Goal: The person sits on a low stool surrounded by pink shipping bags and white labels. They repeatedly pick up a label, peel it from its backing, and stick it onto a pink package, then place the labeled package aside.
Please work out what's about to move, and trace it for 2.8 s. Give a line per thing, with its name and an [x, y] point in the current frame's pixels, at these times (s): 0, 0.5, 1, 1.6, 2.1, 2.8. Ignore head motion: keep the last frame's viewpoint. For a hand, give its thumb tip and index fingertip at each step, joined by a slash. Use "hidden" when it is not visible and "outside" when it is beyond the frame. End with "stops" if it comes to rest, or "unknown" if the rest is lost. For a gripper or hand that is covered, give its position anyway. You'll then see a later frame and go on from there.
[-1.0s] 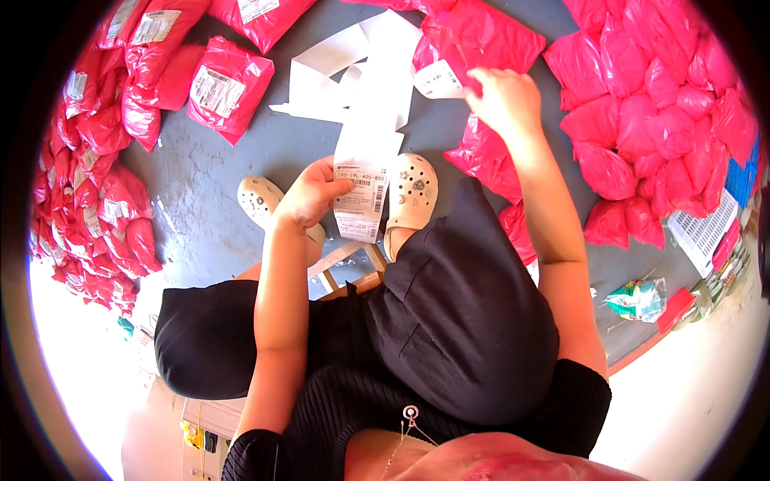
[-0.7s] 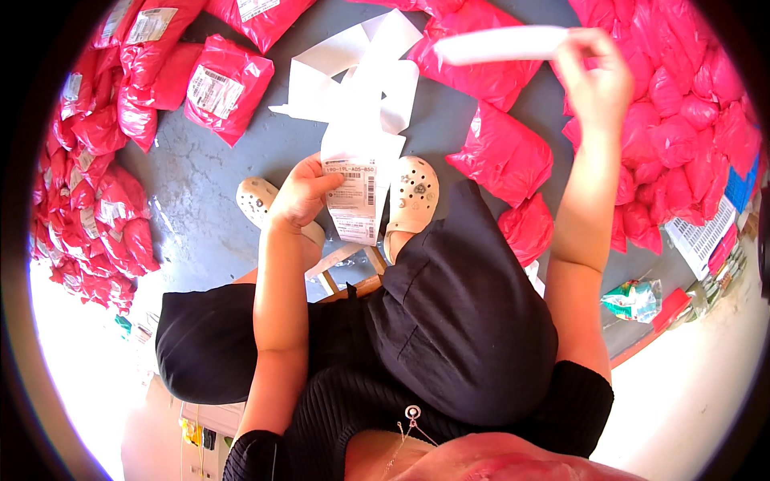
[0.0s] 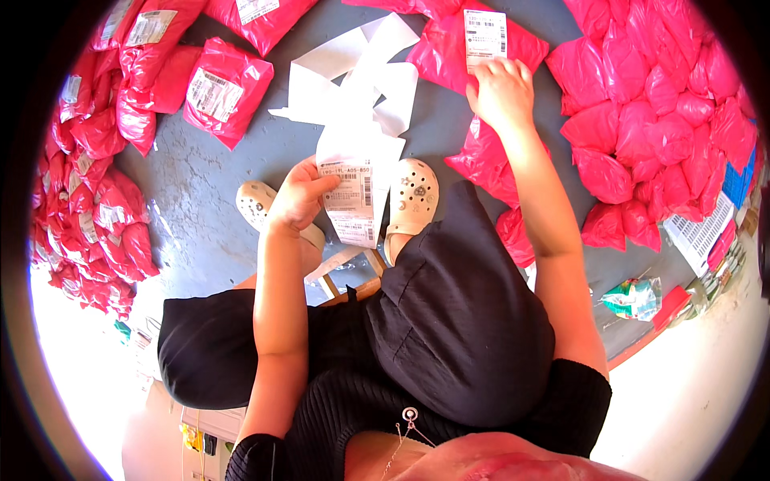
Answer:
long white label backing strip: [361, 123] [357, 112] [377, 150] [394, 136] [407, 145] [393, 140]
white shipping label: [485, 37] [480, 30] [486, 63] stops
white shipping label: [349, 185] [352, 176] [378, 92] [403, 119] [468, 114] [516, 159]
left hand: [337, 180]/[349, 156] [343, 170]/[356, 149] [354, 89]/[364, 65] [400, 166]/[409, 161] [374, 180]/[393, 166] [360, 191]/[375, 177]
right hand: [476, 75]/[478, 67] [446, 41]/[462, 9] [400, 138]/[418, 118] [412, 159]/[422, 152] [514, 96]/[507, 93] [488, 172]/[494, 176]

